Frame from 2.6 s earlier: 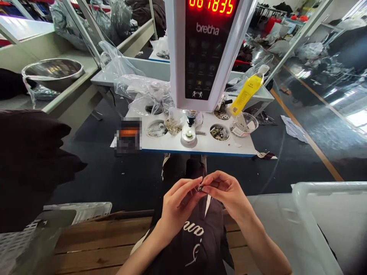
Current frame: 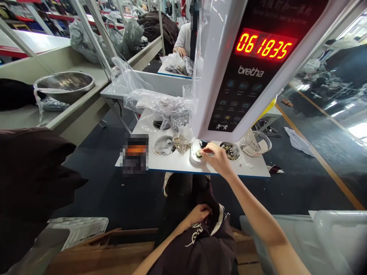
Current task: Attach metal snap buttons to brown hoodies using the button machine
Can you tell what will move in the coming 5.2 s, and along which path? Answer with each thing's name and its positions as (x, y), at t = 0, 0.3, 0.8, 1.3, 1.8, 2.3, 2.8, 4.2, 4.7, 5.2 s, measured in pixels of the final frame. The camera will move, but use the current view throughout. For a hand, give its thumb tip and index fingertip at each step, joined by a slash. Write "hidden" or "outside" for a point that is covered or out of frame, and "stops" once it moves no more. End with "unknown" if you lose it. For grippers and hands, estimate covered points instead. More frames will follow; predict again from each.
brown hoodie with white lettering: (206, 246) (206, 248) (206, 249) (206, 250) (211, 234) (202, 251) outside outside (204, 259) (212, 273)
left hand: (213, 209)/(212, 215) (212, 209)/(212, 215) (212, 208)/(212, 215) (212, 208)/(212, 215) (203, 202)/(200, 203) (160, 274)/(171, 213) unknown
right hand: (202, 152)/(202, 154) (202, 152)/(202, 154) (202, 152)/(201, 154) (208, 151)/(205, 151) (218, 196)/(213, 190) (218, 230)/(214, 204) (233, 251)/(222, 245) (229, 245)/(219, 236) outside (214, 211)/(206, 202)

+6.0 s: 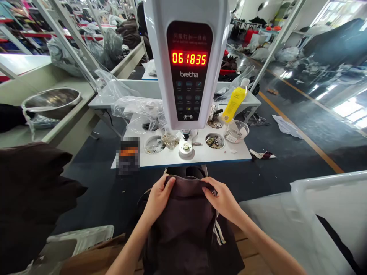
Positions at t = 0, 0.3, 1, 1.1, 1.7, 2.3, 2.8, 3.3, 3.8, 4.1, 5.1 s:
brown hoodie with white lettering: (186, 225) (187, 225) (190, 231) (189, 232) (194, 228) (192, 224) (191, 226) (191, 228) (188, 230) (190, 229) (194, 225)
left hand: (176, 178)/(175, 186) (186, 192)/(186, 202) (196, 200)/(200, 202) (197, 201)/(201, 202) (202, 192)/(204, 194) (204, 189)/(202, 174) (206, 191)/(208, 174) (215, 205)/(209, 198) (210, 190)/(212, 195) (209, 192)/(210, 195) (196, 187)/(199, 186)
right hand: (203, 189)/(197, 185) (204, 203)/(204, 212) (213, 216)/(213, 215) (210, 220)/(214, 214) (205, 198)/(217, 199) (216, 191)/(218, 183) (214, 192)/(212, 190) (224, 198)/(220, 199) (214, 192)/(217, 193) (214, 187)/(215, 190) (223, 183)/(221, 180)

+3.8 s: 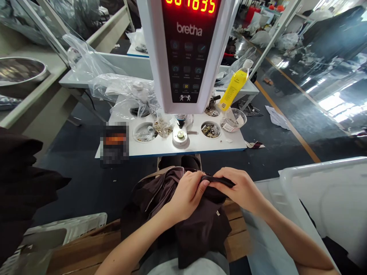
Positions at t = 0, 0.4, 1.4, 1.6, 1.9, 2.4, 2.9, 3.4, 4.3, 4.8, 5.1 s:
brown hoodie with white lettering: (183, 222) (186, 220) (190, 216) (190, 217) (189, 217) (189, 205) (189, 204) (185, 209) stops
small white marking chalk: (228, 140) (228, 140) (228, 140) (228, 140) (228, 140) (229, 145) (230, 152) (203, 164) (203, 168) (203, 164) (211, 157)
left hand: (207, 181)/(209, 186) (206, 183)/(207, 185) (192, 178)/(195, 176) (191, 177)/(194, 176) (192, 175)/(195, 177) (180, 164)/(183, 171) (181, 165)/(185, 169) (180, 168)/(185, 173) stops
right hand: (211, 183)/(214, 183) (212, 178)/(212, 180) (221, 174)/(219, 171) (211, 177)/(211, 172) (210, 171)/(215, 183) (226, 147)/(228, 137) (230, 156)/(227, 149) (208, 170)/(203, 167) (207, 173)/(202, 171) (207, 171)/(201, 168) (216, 161)/(211, 158)

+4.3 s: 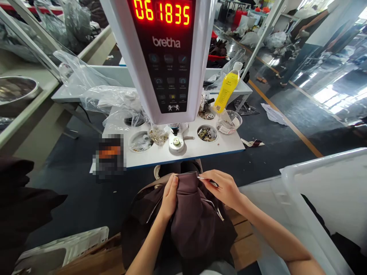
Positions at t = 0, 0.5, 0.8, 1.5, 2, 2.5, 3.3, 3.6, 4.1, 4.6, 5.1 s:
brown hoodie with white lettering: (185, 223) (184, 223) (184, 223) (184, 226) (184, 219) (180, 202) (183, 199) stops
small white marking chalk: (200, 176) (200, 172) (207, 164) (224, 142) (224, 142) hidden hidden hidden hidden hidden hidden
left hand: (177, 177)/(184, 182) (177, 178)/(183, 182) (176, 177)/(183, 181) (175, 185)/(179, 184) (169, 165)/(170, 165) (172, 138)/(167, 147) (170, 138)/(168, 147) (171, 138)/(169, 147) (170, 137)/(169, 146) (170, 138)/(171, 146) (170, 137)/(172, 141)
right hand: (205, 180)/(199, 178) (205, 178)/(198, 176) (214, 167)/(208, 164) (206, 168)/(194, 164) (189, 160)/(190, 162) (180, 138)/(186, 147) (179, 135)/(183, 142) (179, 136)/(177, 137) (179, 134)/(180, 139) (180, 136)/(176, 136) (180, 138)/(174, 138)

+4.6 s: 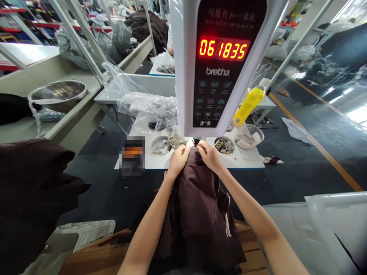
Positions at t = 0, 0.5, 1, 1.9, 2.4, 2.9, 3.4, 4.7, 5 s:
left hand: (189, 147)/(189, 154) (190, 146)/(191, 150) (192, 145)/(189, 151) (191, 145)/(190, 152) (193, 162)/(191, 164) (193, 160)/(191, 164) (193, 160)/(190, 164) (191, 158)/(190, 163) (191, 147)/(188, 156)
right hand: (199, 147)/(195, 146) (199, 148)/(192, 147) (199, 145)/(201, 152) (199, 144)/(199, 151) (199, 162)/(199, 165) (202, 147)/(200, 148) (195, 147)/(196, 151) (202, 158)/(201, 163) (199, 148)/(200, 155)

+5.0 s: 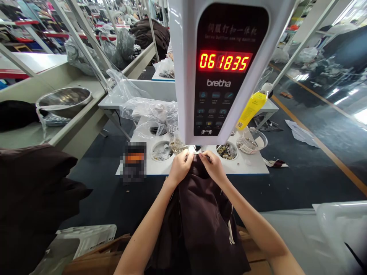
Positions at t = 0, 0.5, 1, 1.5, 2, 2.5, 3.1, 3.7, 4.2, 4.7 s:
brown hoodie with white lettering: (200, 218) (200, 215) (201, 218) (201, 228) (202, 228) (204, 235) (206, 254) (199, 250) (180, 255) (204, 248)
left hand: (193, 153)/(189, 162) (191, 151)/(189, 158) (190, 152)/(189, 156) (191, 153)/(188, 156) (191, 154)/(188, 156) (190, 164)/(189, 166) (188, 240)/(191, 247) (151, 242)/(164, 230) unknown
right hand: (201, 154)/(202, 160) (200, 150)/(200, 153) (200, 151)/(196, 154) (201, 152)/(201, 154) (202, 152)/(201, 154) (205, 166)/(205, 157) (242, 243)/(240, 255) (216, 237)/(215, 203) (220, 215)/(216, 208) outside

